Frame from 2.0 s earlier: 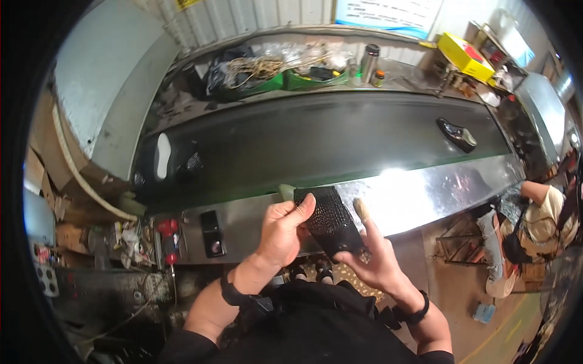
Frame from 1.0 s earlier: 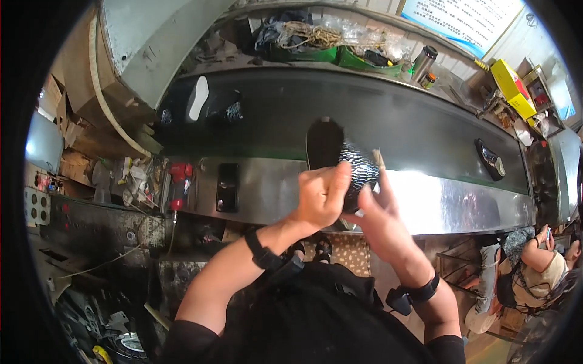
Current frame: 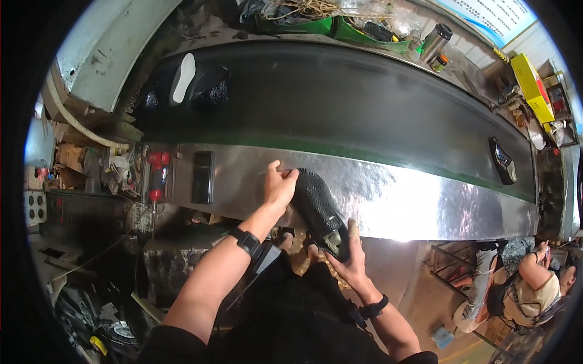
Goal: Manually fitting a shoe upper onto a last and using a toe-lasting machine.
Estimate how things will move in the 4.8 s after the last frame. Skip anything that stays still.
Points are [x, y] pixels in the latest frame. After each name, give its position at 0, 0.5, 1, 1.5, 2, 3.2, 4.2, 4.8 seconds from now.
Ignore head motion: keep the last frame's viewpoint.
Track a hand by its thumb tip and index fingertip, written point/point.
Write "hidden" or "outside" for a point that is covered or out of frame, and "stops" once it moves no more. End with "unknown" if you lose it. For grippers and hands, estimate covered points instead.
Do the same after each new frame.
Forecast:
black textured shoe upper: [314, 202] [297, 214] [152, 337] [124, 363] [119, 347] [123, 341] stops
green shoe last with white insole: [330, 235] [320, 242] [195, 343] [149, 355] [142, 343] [153, 344] [141, 351] [141, 351]
left hand: [297, 168]/[281, 163] [293, 176]/[280, 174] [135, 284]/[132, 282] [139, 353]/[135, 344] [140, 339]/[143, 336] [147, 338]/[147, 328] [234, 317]/[231, 301] [270, 250]/[266, 236]
right hand: [325, 251]/[353, 220] [318, 260]/[336, 220] [173, 300]/[167, 277] [136, 331]/[134, 325] [132, 319]/[132, 315] [138, 316]/[139, 316] [230, 307]/[224, 300] [350, 231]/[348, 221]

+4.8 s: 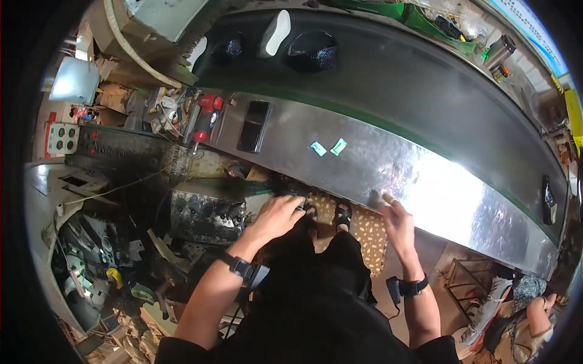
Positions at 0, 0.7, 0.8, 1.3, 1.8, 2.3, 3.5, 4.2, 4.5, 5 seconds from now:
black textured shoe upper: [128, 280] [128, 280] [128, 280] [128, 280] [128, 280] [128, 280] [182, 226] [258, 149] [321, 208] [337, 207]
green shoe last with white insole: [143, 293] [143, 293] [143, 293] [143, 293] [143, 293] [143, 293] [196, 205] [271, 172] [325, 178] [340, 180]
small blue packet: [318, 148] [319, 152] [319, 152] [349, 148] [222, 123] [214, 119] stops
small green packet: [338, 147] [338, 147] [338, 147] [276, 130] [228, 120] [218, 116] stops
left hand: [302, 212]/[301, 198] [321, 159]/[323, 148] [324, 159]/[323, 151] [350, 154]/[346, 147] [235, 123]/[230, 121] [179, 174]/[179, 173] [169, 241]/[183, 223] [264, 165]/[251, 130] [331, 224]/[341, 171] [340, 159]/[359, 189]
right hand: [386, 211]/[386, 201] [380, 253]/[390, 238] [379, 258]/[389, 243] [392, 233]/[399, 215] [407, 205]/[409, 183] [359, 187]/[355, 171] [216, 184]/[225, 123] [329, 197]/[356, 149] [342, 227]/[368, 185] [353, 235]/[374, 194]

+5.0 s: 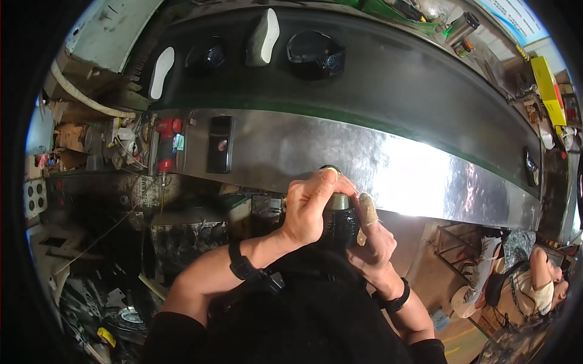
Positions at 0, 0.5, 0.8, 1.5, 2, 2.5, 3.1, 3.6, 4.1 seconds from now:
black textured shoe upper: [339, 227] [344, 214] [410, 165] [503, 152] stops
green shoe last with white insole: [337, 199] [344, 190] [397, 175] [506, 136] stops
black textured shoe upper: [315, 56] [315, 56] [315, 56] [342, 104] [371, 148] [395, 150] [353, 187] [347, 144] [328, 156]
green shoe last with white insole: [264, 37] [264, 37] [264, 37] [264, 37] [286, 54] [335, 142] [340, 142] [335, 148] [330, 124]
left hand: [328, 173]/[350, 197] [323, 165]/[354, 179] [294, 154]/[290, 157] [366, 97]/[366, 93] [279, 76]/[272, 47] [348, 197]/[364, 193] [366, 202]/[376, 217] [326, 120]/[354, 153] [311, 106]/[341, 133]
right hand: [349, 240]/[364, 198] [333, 229]/[387, 169] [441, 166]/[434, 163] [385, 136]/[395, 139] [396, 178]/[399, 170] [410, 190]/[435, 164] [371, 271]/[410, 229] [340, 228]/[412, 178] [352, 241]/[370, 198]

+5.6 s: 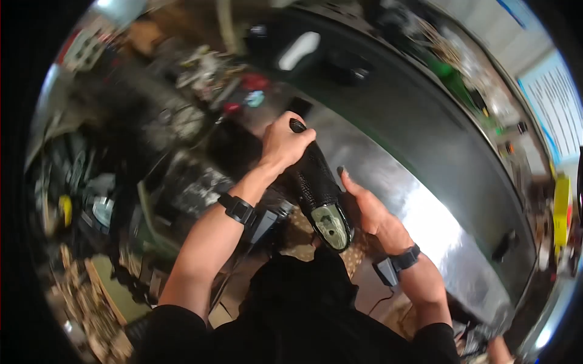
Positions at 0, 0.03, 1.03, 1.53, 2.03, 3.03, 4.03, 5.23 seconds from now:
black textured shoe upper: [312, 173] [298, 174] [112, 210] [121, 205] [131, 195] [115, 207] [115, 208] [103, 219]
green shoe last with white insole: [331, 224] [321, 225] [137, 230] [150, 228] [161, 211] [141, 227] [149, 222] [132, 224]
left hand: [308, 135]/[299, 128] [294, 134]/[285, 127] [108, 237]/[113, 230] [121, 229]/[127, 230] [127, 225]/[137, 223] [115, 233]/[123, 220] [124, 237]/[128, 231] [132, 231]/[105, 232]
right hand: [344, 179]/[344, 173] [331, 176]/[329, 170] [121, 210]/[127, 200] [126, 203]/[131, 192] [145, 188]/[144, 189] [120, 204]/[126, 218] [140, 209]/[148, 202] [202, 212]/[202, 193]

